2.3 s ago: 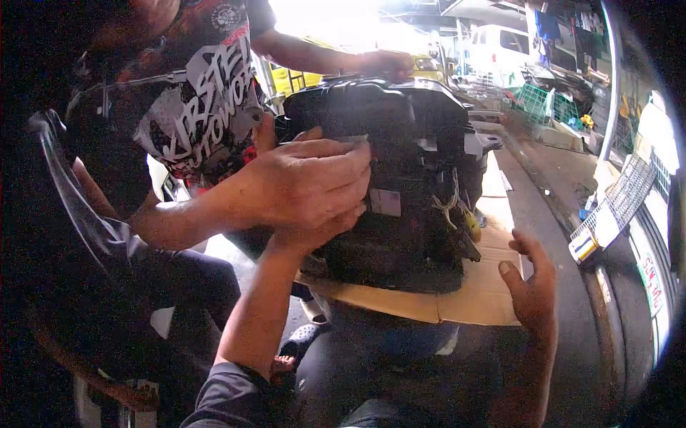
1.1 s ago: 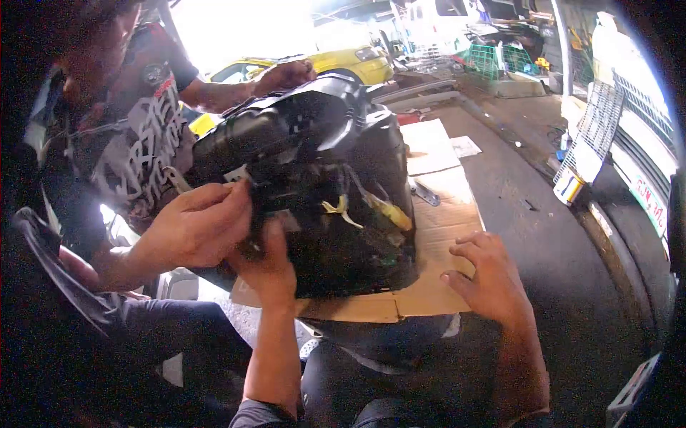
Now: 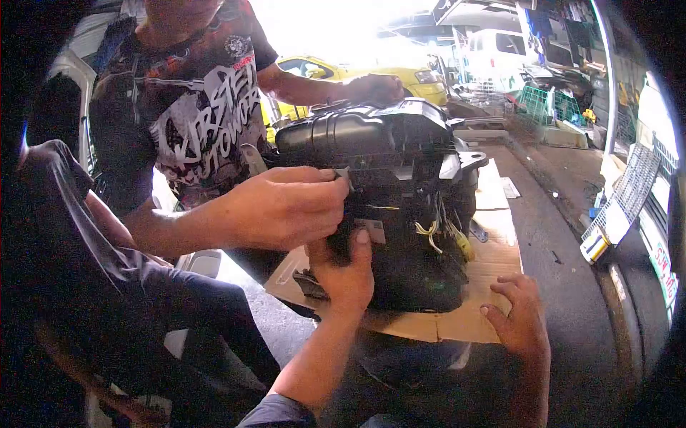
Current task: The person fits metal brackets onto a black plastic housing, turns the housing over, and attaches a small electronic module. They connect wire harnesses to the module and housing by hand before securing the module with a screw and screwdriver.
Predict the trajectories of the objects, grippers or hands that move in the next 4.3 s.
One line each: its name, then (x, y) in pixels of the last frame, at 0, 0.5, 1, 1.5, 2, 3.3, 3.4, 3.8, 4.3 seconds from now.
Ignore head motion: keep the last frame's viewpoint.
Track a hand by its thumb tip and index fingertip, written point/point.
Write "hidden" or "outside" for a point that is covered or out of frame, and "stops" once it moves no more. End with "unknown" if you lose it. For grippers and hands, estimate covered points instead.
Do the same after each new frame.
left hand: (360, 228)/(327, 214) (377, 241)/(339, 224) (415, 247)/(347, 228) (411, 247)/(350, 228) stops

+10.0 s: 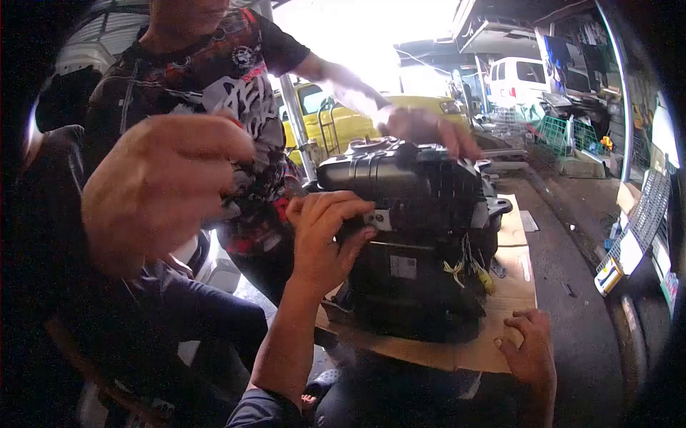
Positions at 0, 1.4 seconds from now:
left hand: (368, 229)/(364, 205) (337, 258)/(343, 255)
right hand: (501, 343)/(511, 323) (469, 295)/(481, 262)

